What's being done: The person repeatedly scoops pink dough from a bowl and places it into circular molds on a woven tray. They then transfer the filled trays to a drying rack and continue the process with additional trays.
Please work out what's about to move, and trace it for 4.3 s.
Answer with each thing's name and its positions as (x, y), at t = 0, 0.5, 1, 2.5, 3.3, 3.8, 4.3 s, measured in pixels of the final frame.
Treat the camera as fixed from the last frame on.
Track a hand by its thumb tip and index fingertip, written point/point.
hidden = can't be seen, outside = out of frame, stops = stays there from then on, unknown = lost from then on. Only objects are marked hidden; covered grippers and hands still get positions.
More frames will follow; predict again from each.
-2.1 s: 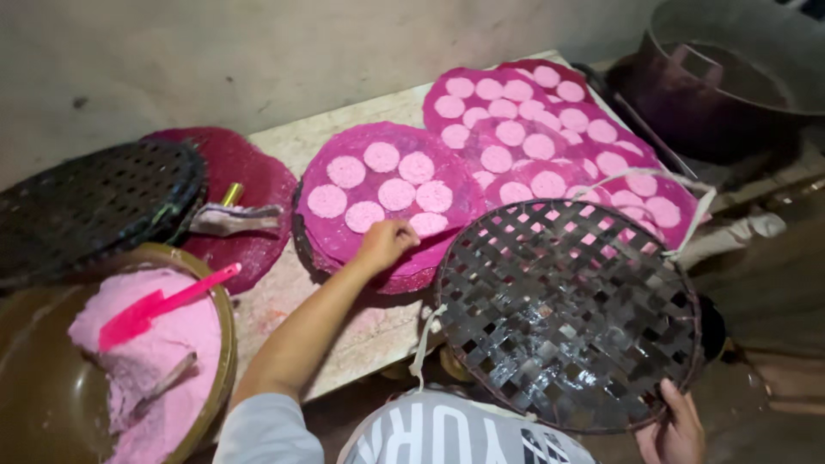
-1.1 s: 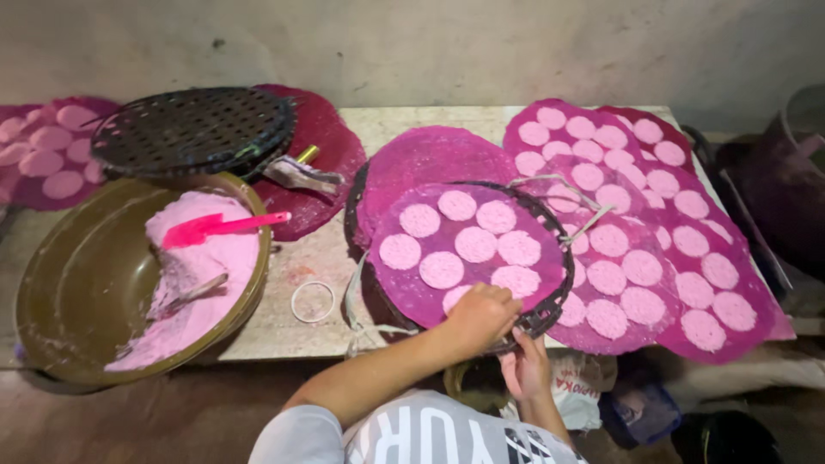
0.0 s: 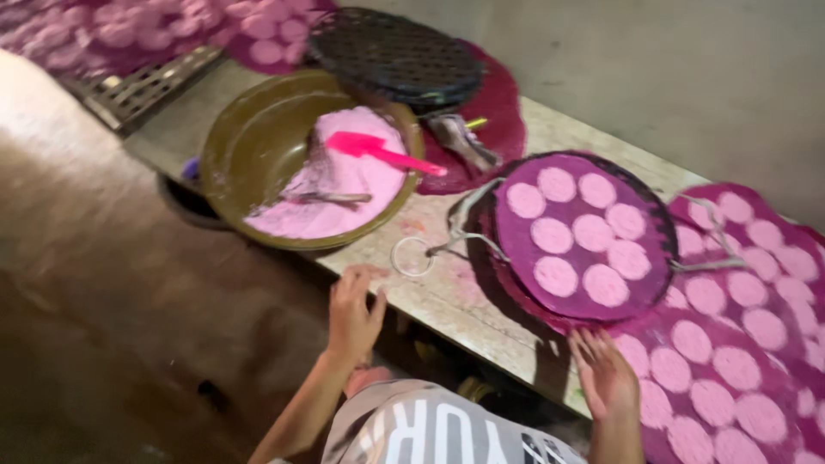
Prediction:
black woven tray with blue rim: (393, 53) (393, 53) (393, 53) (393, 53) (393, 53) (393, 53) (429, 75)
stack of purple plastic cups: (192, 169) (192, 169) (147, 149) hidden (455, 294) (491, 324) (505, 326)
small translucent purple cup: hidden hidden hidden (524, 230) (594, 244) (594, 244) hidden
small purple cup: hidden hidden hidden hidden (669, 194) (725, 246) (712, 271)
left hand: (379, 288)/(379, 272) (187, 194)/(146, 163) (169, 154)/(135, 132) (250, 186)/(238, 166) (461, 318)/(464, 272) (493, 346)/(502, 299) (464, 338)/(478, 293)

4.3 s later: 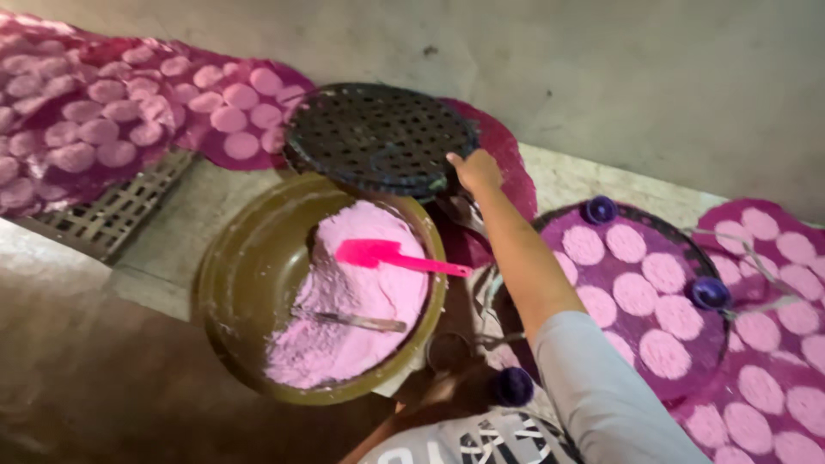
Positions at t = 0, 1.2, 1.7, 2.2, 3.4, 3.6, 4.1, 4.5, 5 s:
black woven tray with blue rim: (382, 134) (558, 287) (544, 285) (558, 309) stops
pink mesh sheet with dough rounds: (754, 419) (754, 419) (754, 419) outside outside outside (760, 397) (575, 290) (564, 288)
stack of purple plastic cups: (512, 385) (428, 392) stops
left hand: (472, 408)/(477, 354) (446, 301)/(452, 278) (437, 293)/(441, 273) outside (689, 386)/(676, 375) (730, 397)/(714, 387) (655, 293)/(649, 294) (495, 247)/(492, 244) (437, 360)/(427, 336)
right hand: (450, 157)/(469, 162) (631, 390)/(668, 372) (605, 379)/(633, 367) outside outside outside outside (678, 303)/(677, 302) (521, 368)/(520, 339)

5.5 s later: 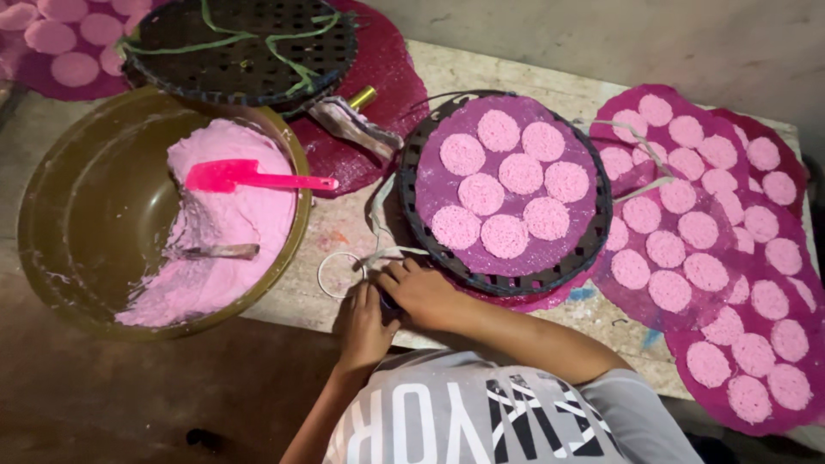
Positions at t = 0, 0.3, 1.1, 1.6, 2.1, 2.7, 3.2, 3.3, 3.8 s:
black woven tray with green string: (242, 45) (242, 45) (242, 45) (242, 45) (276, 50) outside (520, 184) (514, 189) (498, 193)
small dark blue cup: hidden (426, 227) (418, 185) (418, 185) (418, 185) (418, 185) hidden hidden hidden
small purple cup: hidden hidden (500, 94) (521, 109) (521, 109) (521, 109) hidden hidden hidden
left hand: (398, 321)/(373, 279) (405, 317)/(380, 271) (396, 314)/(381, 274) (443, 258)/(427, 201) (212, 65)/(168, 67) (209, 29)/(196, 9) (418, 210)/(415, 190) (420, 216)/(412, 194) (421, 226)/(408, 204)
right hand: (399, 319)/(376, 276) (424, 253)/(420, 204) (471, 134)/(492, 115) (572, 223)/(573, 213) (641, 239)/(654, 225) (619, 239)/(629, 221) (629, 243)/(619, 238) (621, 241)/(620, 238) (607, 239)/(621, 231)

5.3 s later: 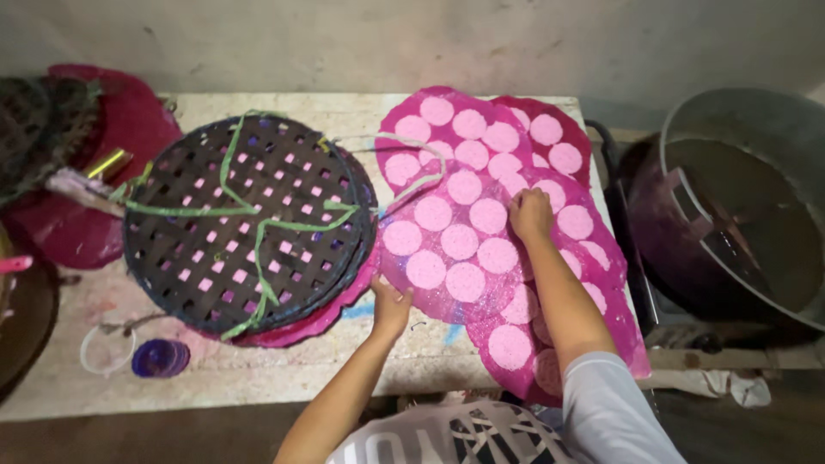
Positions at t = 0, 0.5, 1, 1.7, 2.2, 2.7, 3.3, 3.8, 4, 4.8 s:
brown wide-lattice woven tray: (15, 135) (15, 135) (15, 135) (15, 135) (15, 135) (15, 135) (15, 135) (15, 135) (18, 135) outside
pink mesh sheet with dough rounds: (454, 242) (481, 256) (323, 247) (192, 223) stops
stack of purple plastic cups: (160, 358) (160, 358) (168, 351) (179, 341) (181, 342) (182, 343) (147, 360) stops
small dark purple cup: hidden hidden hidden hidden hidden hidden hidden (253, 169) (207, 157) (207, 157)
left hand: (408, 289)/(382, 271) (422, 275)/(426, 260) (214, 236)/(224, 211) (112, 341)/(65, 312) (142, 354)/(118, 332) (145, 367)/(88, 335) (103, 366)/(52, 340) (28, 193)/(36, 180) (66, 140)/(75, 138) outside
right hand: (513, 202)/(517, 203) (541, 179)/(546, 173) (444, 140)/(457, 148) (266, 177)/(266, 167) (124, 350)/(109, 333) (160, 330)/(131, 282) (134, 198)/(145, 150) (263, 172)/(290, 136) (259, 192)/(273, 166) (277, 227)/(282, 209)

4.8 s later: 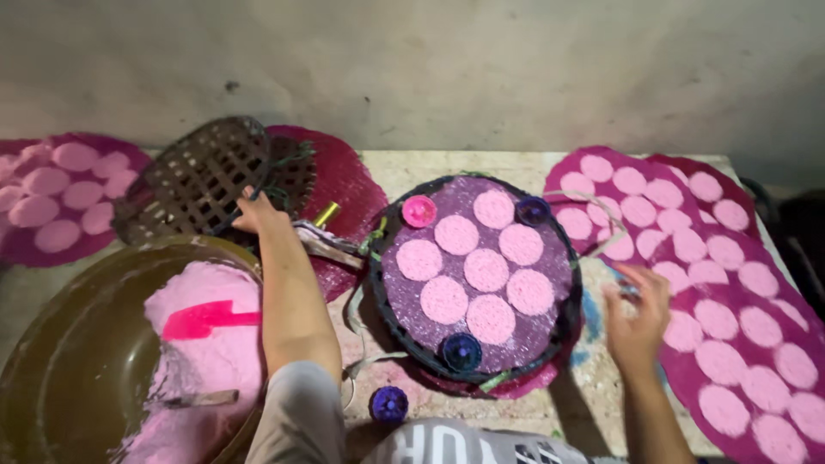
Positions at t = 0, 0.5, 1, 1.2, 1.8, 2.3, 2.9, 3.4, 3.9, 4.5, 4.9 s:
brown wide-lattice woven tray: (193, 180) (353, 136) (478, 281) (478, 283) stops
pink mesh sheet with dough rounds: (745, 374) (745, 374) (745, 374) (745, 374) (745, 374) (750, 362) outside outside (511, 322) (513, 331) (513, 331)
stack of purple plastic cups: (388, 405) (388, 405) (388, 405) (388, 405) (388, 405) (388, 405) (388, 405) (388, 405) (388, 405) (388, 405) (386, 436)
left hand: (227, 195)/(225, 198) (346, 251)/(333, 238) (412, 350)/(391, 314) (409, 351)/(385, 319) (673, 425)/(679, 401) (694, 374)/(673, 357) (750, 389)/(758, 371) (644, 335)/(658, 304) (401, 322)/(387, 293) (382, 392)/(360, 364) (390, 448)/(356, 418)
right hand: (606, 287)/(617, 269) (539, 228)/(547, 199) (580, 307)/(586, 286) (579, 314)/(587, 293) outside outside outside outside (564, 228)/(548, 220) (529, 262)/(523, 248) (400, 457)/(375, 422)

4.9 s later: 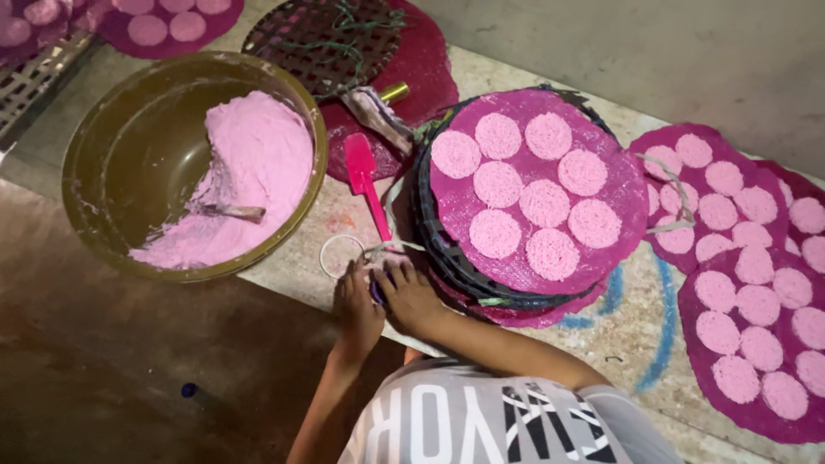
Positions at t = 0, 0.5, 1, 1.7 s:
stack of purple plastic cups: (378, 289) (476, 224) (556, 141) (554, 118)
left hand: (377, 298)/(361, 257) (414, 278)/(402, 236) (484, 282)/(466, 215) (469, 268)/(442, 214)
right hand: (382, 306)/(376, 268) (457, 260)/(468, 202) (525, 168)/(552, 126) (576, 270)/(616, 240)

